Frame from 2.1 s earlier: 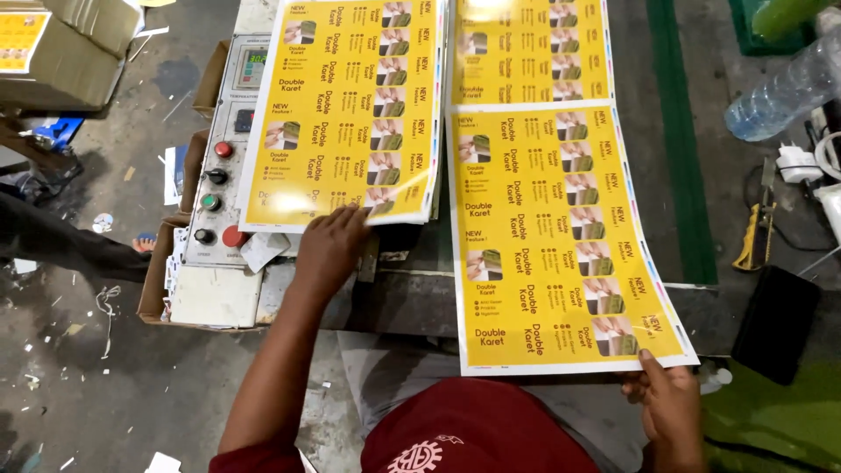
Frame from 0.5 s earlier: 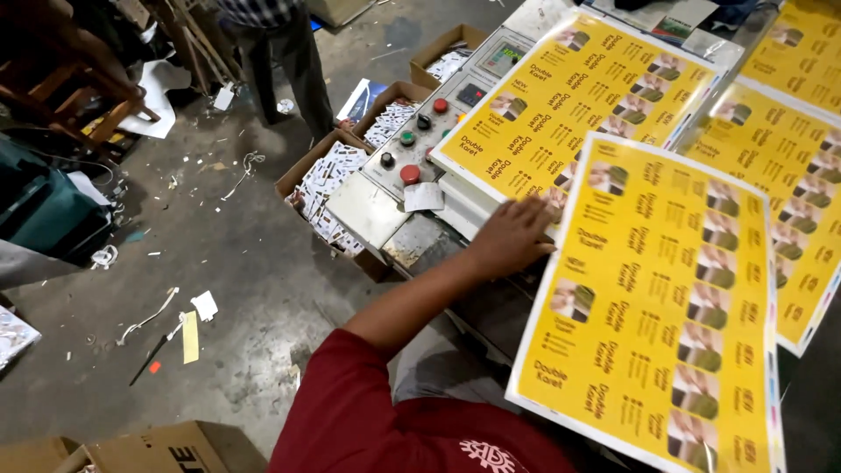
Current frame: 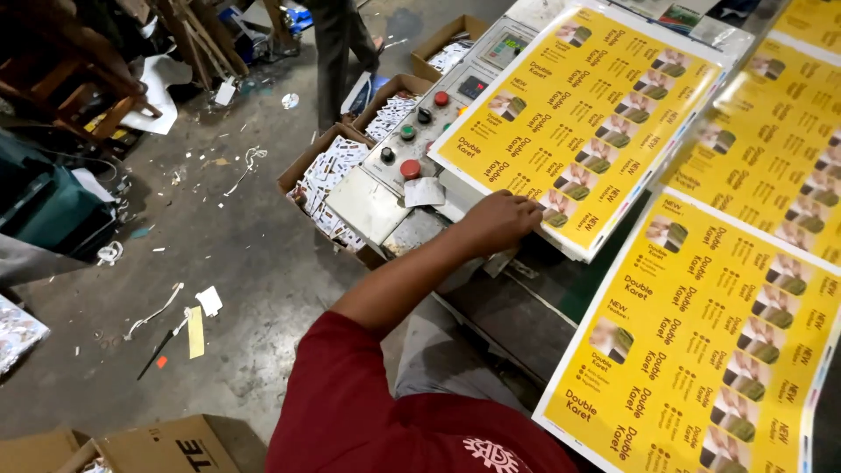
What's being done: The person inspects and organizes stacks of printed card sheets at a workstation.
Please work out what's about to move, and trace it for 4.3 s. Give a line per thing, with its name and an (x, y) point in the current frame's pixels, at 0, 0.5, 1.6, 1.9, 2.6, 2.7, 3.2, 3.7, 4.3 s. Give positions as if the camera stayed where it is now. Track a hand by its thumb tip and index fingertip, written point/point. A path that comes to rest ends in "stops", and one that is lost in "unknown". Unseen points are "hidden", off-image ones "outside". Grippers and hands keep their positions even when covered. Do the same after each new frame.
yellow printed card sheet: (677, 320) (707, 344) outside outside outside outside outside outside hidden
yellow printed card sheet: (580, 124) (582, 143) (595, 265) (630, 293) (720, 356) (720, 341) (765, 278) (813, 229) (813, 229)
yellow printed card sheet: hidden hidden (625, 99) (625, 99) (628, 141) (633, 146) (663, 223) (705, 317) (727, 372)
left hand: (522, 227)/(534, 214) (528, 250)/(535, 240) (586, 415)/(601, 401) (559, 318)/(559, 309) (516, 237)/(528, 223) (523, 229)/(529, 224) (529, 303)/(541, 291) (588, 419)/(608, 401) (545, 278)/(547, 228)

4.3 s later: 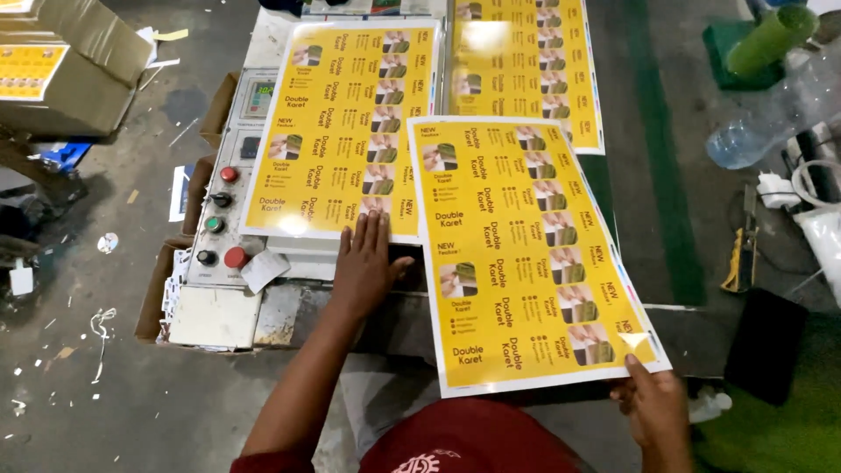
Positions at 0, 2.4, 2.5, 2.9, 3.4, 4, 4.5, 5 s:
yellow printed card sheet: (526, 252) (411, 85) (411, 85) (411, 85) (411, 85) hidden hidden hidden
yellow printed card sheet: (348, 129) hidden (481, 247) (461, 197) (491, 61) stops
yellow printed card sheet: hidden (305, 128) (291, 132) (324, 148) (339, 191) (439, 235) (540, 236) (517, 211)
left hand: (406, 257)/(381, 217) (373, 217)/(379, 208) (353, 217)/(359, 204) (357, 253)/(351, 252) (393, 297)/(390, 287) (456, 303)/(457, 288) (393, 249)/(367, 213) (360, 222)/(358, 221)

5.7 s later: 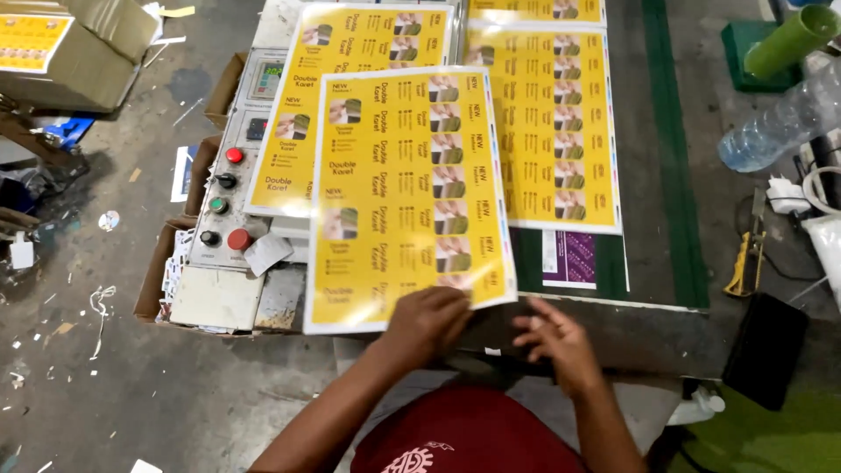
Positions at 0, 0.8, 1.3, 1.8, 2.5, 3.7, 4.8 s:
yellow printed card sheet: (407, 197) (523, 238) (551, 232) (536, 188) (529, 95) outside outside
yellow printed card sheet: (348, 53) (348, 53) (361, 108) (371, 150) (354, 175) (544, 204) (501, 42)
yellow printed card sheet: hidden hidden hidden hidden (353, 33) (353, 33) (402, 180)
left hand: (464, 313)/(464, 301) (399, 235)/(386, 201) (383, 212)/(383, 212) (387, 253)/(387, 250) (399, 291)/(396, 282) (388, 231)/(377, 200) (465, 299)/(467, 285)
right hand: (538, 320)/(533, 301) (632, 344)/(623, 335) (639, 357)/(631, 349) (599, 298)/(589, 295) (583, 177)/(573, 175) (612, 311)/(605, 302) (503, 301)/(493, 284)

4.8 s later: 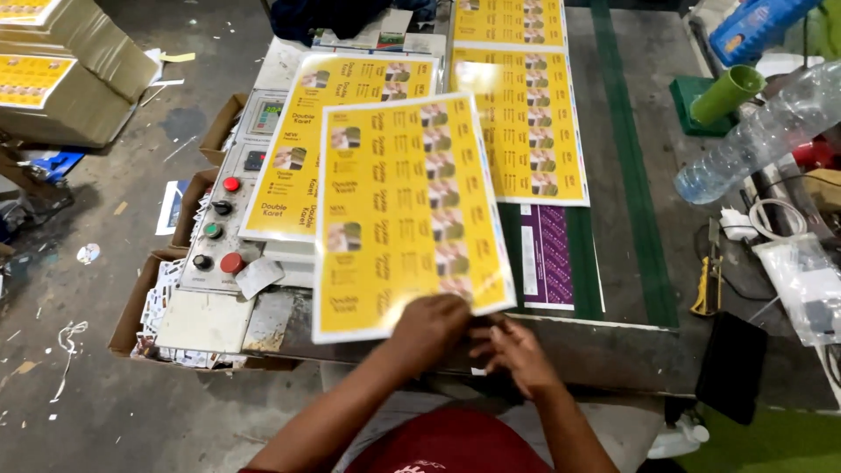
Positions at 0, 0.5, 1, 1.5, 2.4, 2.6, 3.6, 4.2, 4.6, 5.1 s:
yellow printed card sheet: (407, 213) (489, 241) (527, 234) (522, 179) (532, 88) (532, 88) (532, 88) hidden hidden hidden
yellow printed card sheet: (322, 105) (322, 105) (322, 105) (376, 153) (515, 247) (543, 247) (531, 116) stops
yellow printed card sheet: hidden hidden hidden hidden (360, 154) (360, 154) (401, 202) (495, 248) (555, 259) (534, 228)
yellow printed card sheet: hidden hidden hidden hidden hidden hidden (376, 85) (376, 85) (365, 151) (368, 148)
left hand: (460, 328)/(462, 314) (414, 276)/(411, 255) (381, 256)/(379, 239) (371, 255)/(377, 246) (409, 272)/(394, 245) (396, 277)/(374, 241) (426, 315)/(430, 298) (417, 280)/(409, 261) (386, 260)/(383, 238) (375, 227)/(367, 227)
right hand: (495, 332)/(484, 315) (568, 343)/(564, 330) (592, 342)/(587, 334) (570, 268)/(562, 268) (597, 357)/(590, 349) (619, 371)/(612, 363) (552, 342)/(550, 325) (576, 357)/(568, 349) (623, 389)/(615, 383) (576, 365)/(570, 360)

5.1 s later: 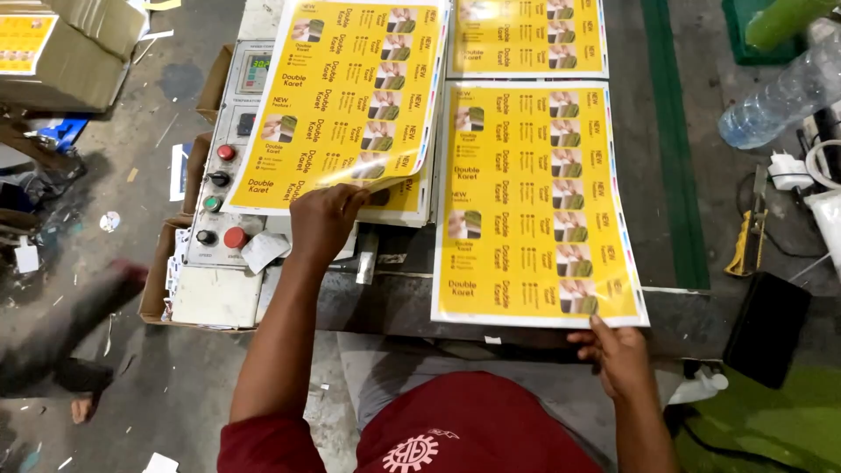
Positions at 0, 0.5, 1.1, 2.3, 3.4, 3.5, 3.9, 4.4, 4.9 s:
yellow printed card sheet: (532, 201) (487, 139) (487, 139) (487, 139) hidden hidden hidden hidden hidden
yellow printed card sheet: (347, 105) (324, 118) (458, 203) (546, 173) (555, 81) stops
yellow printed card sheet: hidden (389, 214) (389, 214) (359, 128) (564, 314) (551, 311) (616, 294) (565, 255) (553, 23)
yellow printed card sheet: hidden hidden hidden hidden (372, 143) (372, 143) (372, 143) (347, 157) (344, 193)
left hand: (367, 194)/(358, 194) (339, 220)/(341, 208) (455, 281)/(448, 275) (366, 236)/(373, 228) (541, 377)/(549, 358) (511, 342)/(516, 325) (424, 269)/(395, 234) (380, 253)/(380, 244) (391, 285)/(391, 276)
right hand: (593, 319)/(587, 314) (581, 302)/(577, 285) (565, 296)/(558, 282) (601, 275)/(596, 269) (558, 357)/(544, 348) (581, 361)/(570, 349) (642, 369)/(634, 357) (613, 308)/(606, 294) (594, 271)/(591, 255)

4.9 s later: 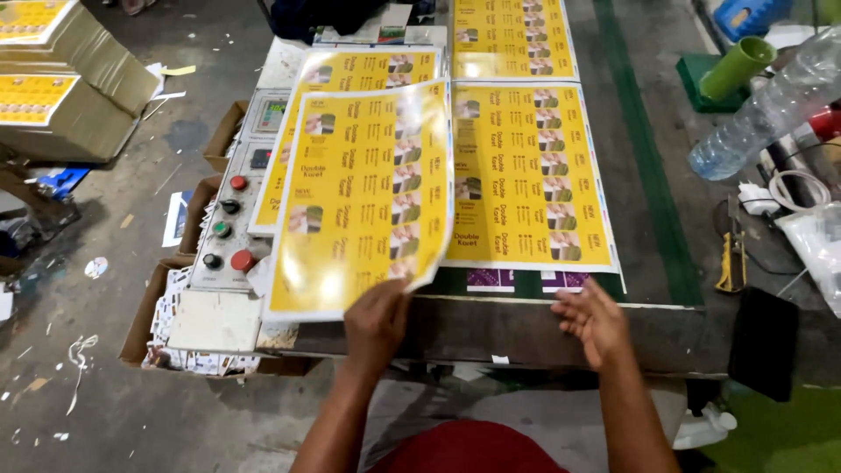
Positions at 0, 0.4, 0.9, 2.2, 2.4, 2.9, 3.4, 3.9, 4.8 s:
yellow printed card sheet: (365, 197) (450, 225) (541, 238) (540, 73) stops
yellow printed card sheet: (361, 70) (361, 70) (361, 70) (436, 209) (470, 222) (533, 241) (571, 238) (560, 199) (573, 62)
yellow printed card sheet: hidden hidden hidden (429, 85) (429, 85) (429, 85) (426, 95) (621, 53) (502, 237)
left hand: (400, 292)/(400, 282) (513, 347)/(511, 324) (412, 267)/(381, 226) (472, 318)/(470, 309) (521, 342)/(521, 326) (416, 244)/(395, 208) (372, 228)/(376, 220) (418, 263)/(414, 262) (468, 292)/(466, 279)
right hand: (589, 291)/(585, 278) (521, 338)/(509, 326) (623, 348)/(617, 337) (562, 326)/(557, 307) (527, 350)/(515, 339) (616, 345)/(605, 337) (638, 369)/(629, 363) (598, 311)/(591, 305) (588, 342)/(577, 334)

